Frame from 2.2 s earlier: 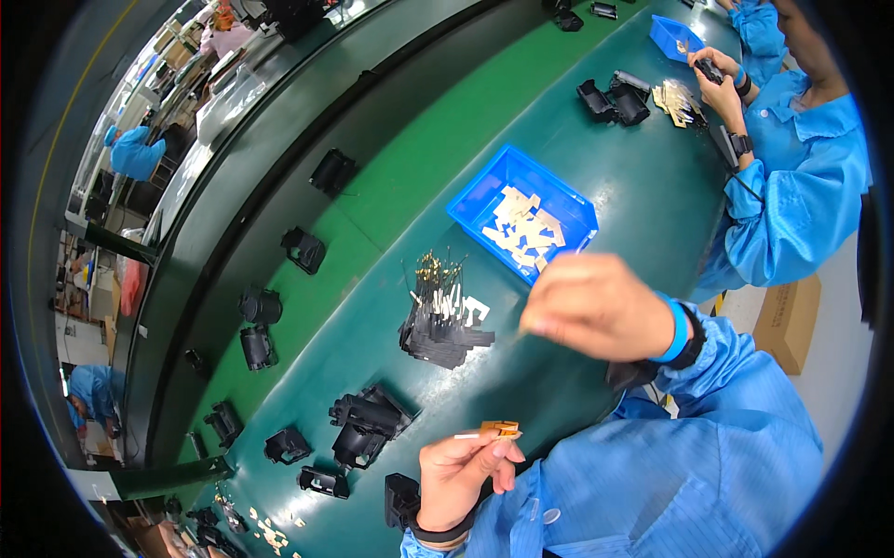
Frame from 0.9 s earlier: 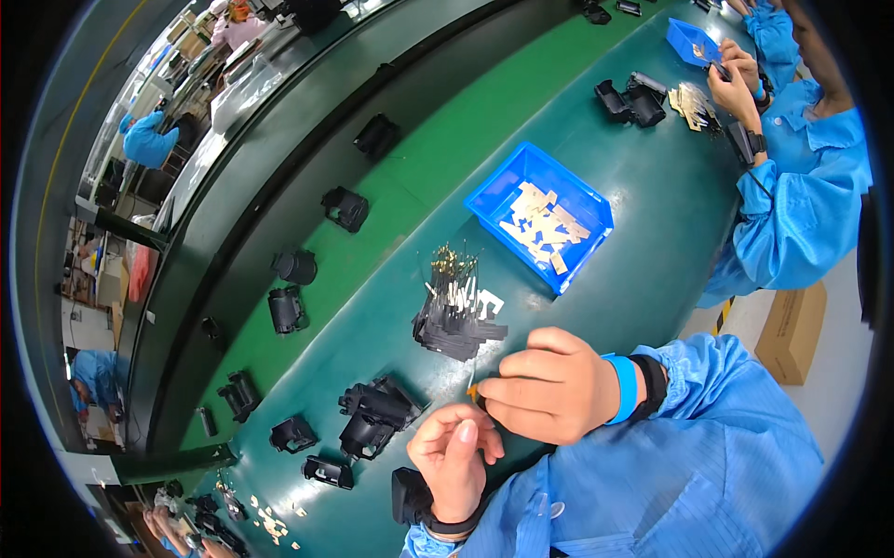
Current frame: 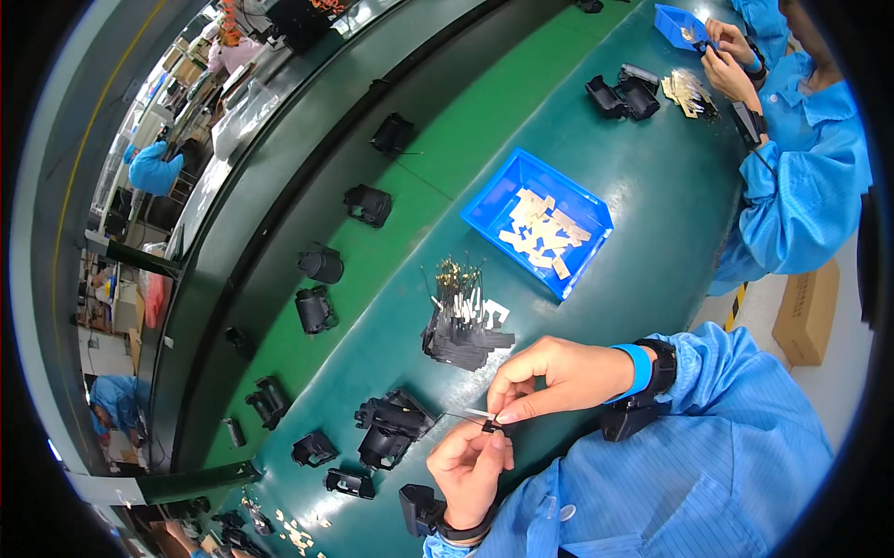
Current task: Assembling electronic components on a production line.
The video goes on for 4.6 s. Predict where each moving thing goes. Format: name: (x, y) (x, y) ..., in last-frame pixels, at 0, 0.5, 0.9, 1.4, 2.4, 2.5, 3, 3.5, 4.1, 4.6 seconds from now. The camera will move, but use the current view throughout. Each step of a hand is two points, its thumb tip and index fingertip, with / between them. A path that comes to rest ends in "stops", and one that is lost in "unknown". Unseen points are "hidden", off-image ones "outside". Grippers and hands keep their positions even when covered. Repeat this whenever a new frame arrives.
black plastic housing: (316, 310) (316, 310) (316, 310) (330, 282) (478, 398) (477, 397) (475, 380) (484, 377) (489, 367) (492, 367)
flexible antenna with wire lead: (490, 423) (486, 391) (496, 363) (493, 375) (485, 402) (485, 402) (476, 408) stops
left hand: (501, 436)/(499, 426) (470, 428)/(464, 402) (311, 330)/(298, 305) (320, 309)/(317, 301) (455, 417)/(453, 391) (455, 418)/(450, 389) (449, 432)/(439, 387) (489, 441)/(437, 387) (492, 430)/(437, 380) (486, 427)/(440, 378)
right hand: (505, 421)/(495, 413) (502, 391)/(502, 385) (502, 362)/(503, 357) (478, 356)/(480, 351) (507, 404)/(499, 397) (506, 405)/(499, 399) (496, 413)/(492, 405) stops

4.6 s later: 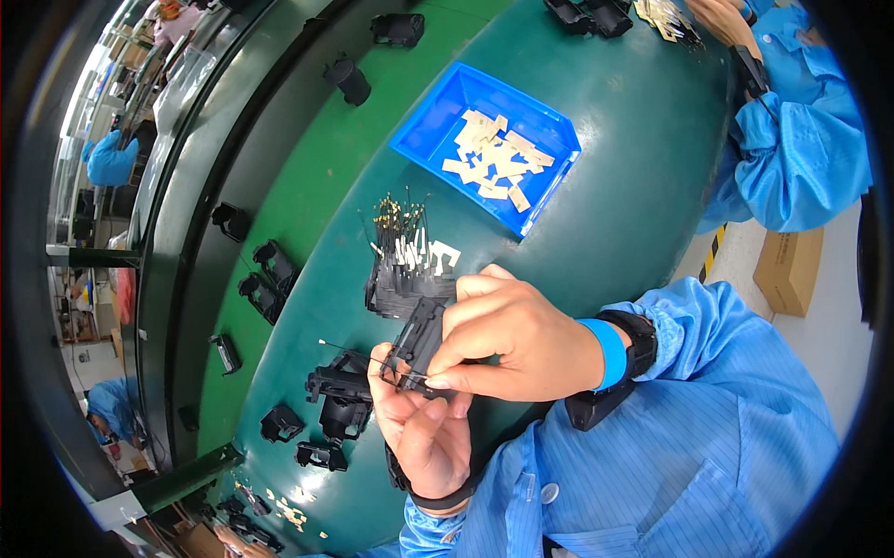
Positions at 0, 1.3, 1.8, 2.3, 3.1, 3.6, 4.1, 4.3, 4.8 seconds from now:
flexible antenna with wire lead: (422, 379) (422, 374) (421, 373) (421, 375) (423, 372) (425, 370) (426, 363) stops
left hand: (437, 402)/(383, 344) (435, 392)/(384, 338) (432, 392)/(386, 337) (430, 391)/(385, 335) (430, 385)/(389, 338) (431, 384)/(391, 339) (431, 389)/(394, 338) (432, 388)/(395, 338) (441, 389)/(388, 340)
right hand: (442, 382)/(440, 378) (443, 378)/(441, 373) (442, 377)/(444, 375) (444, 379)/(441, 376) (449, 373)/(445, 369) (447, 376)/(445, 371) (449, 373)/(438, 354) (454, 367)/(441, 344) (456, 370)/(437, 341)

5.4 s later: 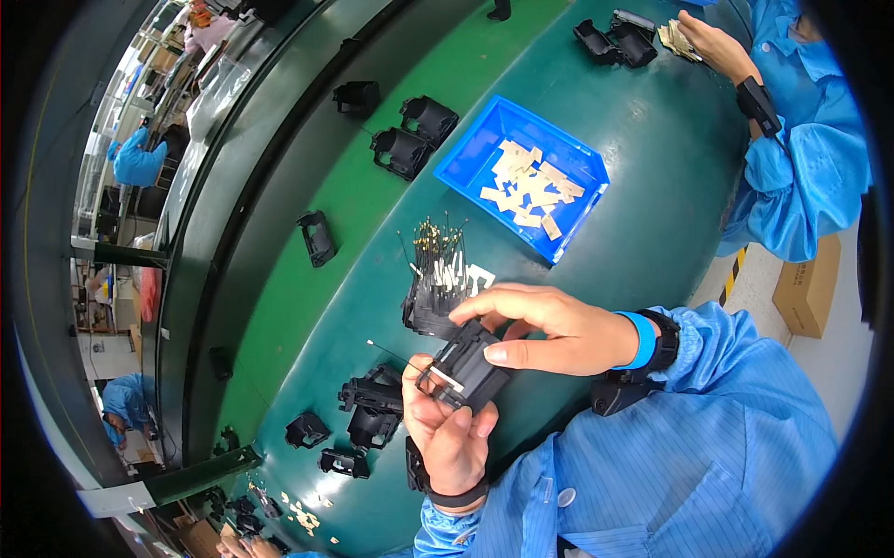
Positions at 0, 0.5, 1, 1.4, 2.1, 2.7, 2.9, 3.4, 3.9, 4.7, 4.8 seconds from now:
black plastic housing: (465, 367) (472, 368) (475, 368) (476, 366) (479, 364) (481, 374) (479, 370) (481, 367) (451, 358) (443, 355) (443, 358)
flexible antenna with wire lead: (454, 384) (457, 386) (459, 390) (459, 388) (461, 383) (464, 392) (463, 385) (463, 383) (437, 384) stops
left hand: (460, 408)/(421, 356) (455, 404)/(427, 356) (457, 400)/(434, 357) (463, 407)/(438, 348) (467, 393)/(438, 347) (433, 378)/(447, 356) (426, 395)/(433, 354) (469, 400)/(444, 349) (458, 395)/(414, 355) (465, 404)/(404, 354) (469, 406)/(405, 357)
right hand: (493, 358)/(458, 319) (496, 362)/(460, 325) (499, 364)/(461, 326) (497, 364)/(459, 322) (500, 364)/(461, 326) (497, 374)/(461, 335) (496, 361)/(460, 327) (493, 359)/(457, 324) (490, 379)/(488, 338) (493, 410)/(477, 406) (494, 393)/(480, 373)

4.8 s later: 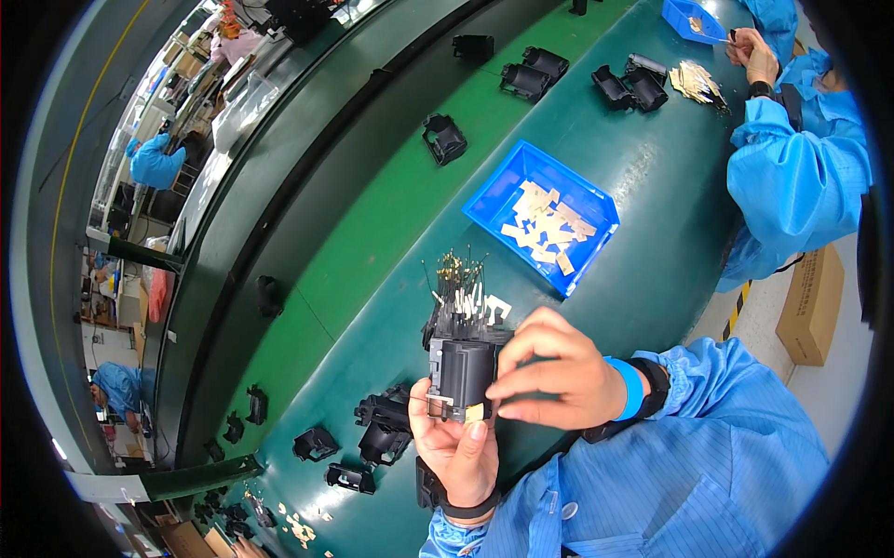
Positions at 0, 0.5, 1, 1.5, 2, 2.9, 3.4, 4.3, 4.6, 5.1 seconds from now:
black plastic housing: (461, 379) (463, 384) (458, 378) (473, 370) (479, 366) (496, 379) (375, 207) (444, 129) stops
flexible antenna with wire lead: (453, 403) (465, 411) (456, 403) (471, 394) (476, 392) (469, 404) hidden hidden hidden hidden
left hand: (484, 425)/(425, 378) (498, 426)/(422, 396) (492, 415)/(415, 385) (510, 413)/(431, 375) (507, 413)/(432, 369) (500, 434)/(443, 384) (357, 221)/(343, 206) outside/(484, 549) (523, 487)/(525, 469) (545, 348)/(550, 333)
right hand: (508, 413)/(497, 393) (507, 419)/(510, 405) (537, 334)/(548, 323) (517, 390)/(527, 373) (537, 378)/(518, 278) (501, 359)/(495, 342) (518, 436)/(518, 430) (498, 412)/(496, 406) (501, 408)/(495, 411) (497, 391)/(498, 413)

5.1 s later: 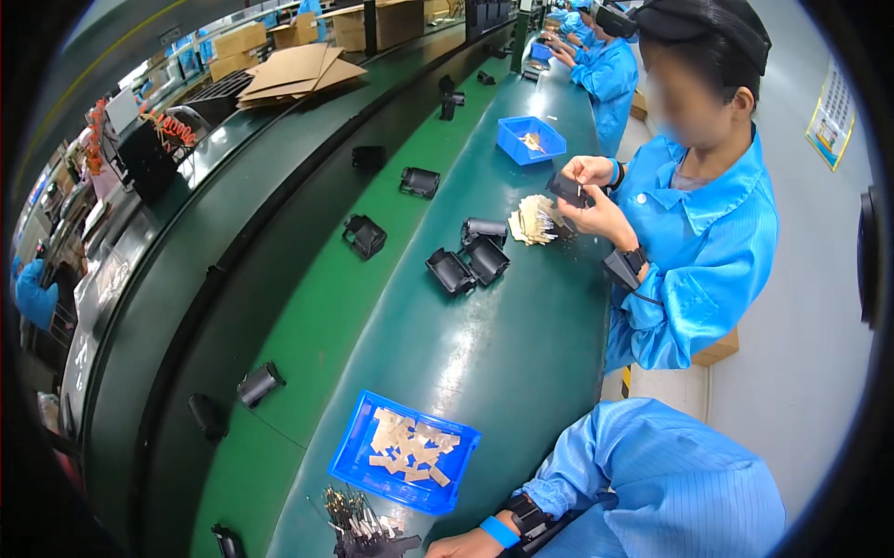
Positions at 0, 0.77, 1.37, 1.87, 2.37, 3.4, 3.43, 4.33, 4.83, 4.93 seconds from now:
blue plastic bin: (405, 451) (405, 451) (405, 451) (405, 451) (405, 451) (405, 451) (405, 451) (405, 451) (407, 421) (415, 413)
flexible antenna with wire lead: hidden hidden hidden hidden (405, 543) (392, 540) (398, 533) outside outside outside
left hand: (450, 534)/(449, 517) (486, 496)/(476, 482) (494, 489)/(485, 478) outside outside outside outside outside outside outside
right hand: outside outside outside outside (433, 542)/(423, 535) (416, 532)/(411, 528) (416, 531)/(411, 528) outside (435, 473)/(407, 473) (435, 469)/(413, 465)

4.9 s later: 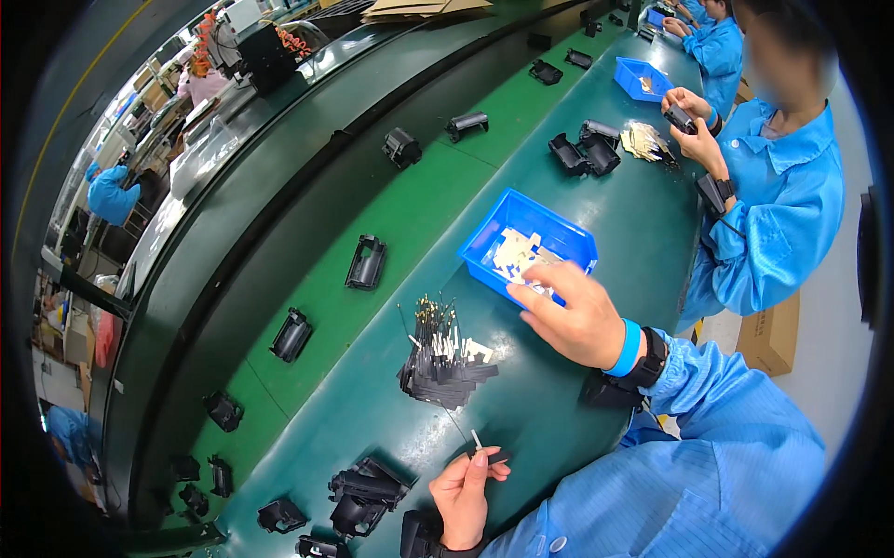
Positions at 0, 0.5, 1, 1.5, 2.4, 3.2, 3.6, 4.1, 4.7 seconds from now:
flexible antenna with wire lead: (486, 453) (449, 473) (414, 490) (471, 500) (459, 480) (471, 485) (470, 480) (478, 484) (473, 471)
flexible antenna with cream backing: (478, 350) (477, 347) (486, 374) hidden hidden hidden hidden hidden hidden
left hand: (481, 456)/(498, 451) (427, 546)/(420, 529) (420, 502)/(414, 489) (471, 506)/(487, 503) (464, 490)/(474, 484) (468, 494)/(470, 483) (478, 486)/(462, 475) (478, 490)/(468, 478) (469, 477)/(463, 469)
right hand: (536, 305)/(520, 287) (499, 362)/(484, 343) (519, 380)/(506, 361) (501, 490)/(471, 459) (513, 479)/(478, 489) (493, 483)/(488, 479) (489, 479)/(479, 476) (498, 484)/(490, 482) (502, 471)/(494, 469)

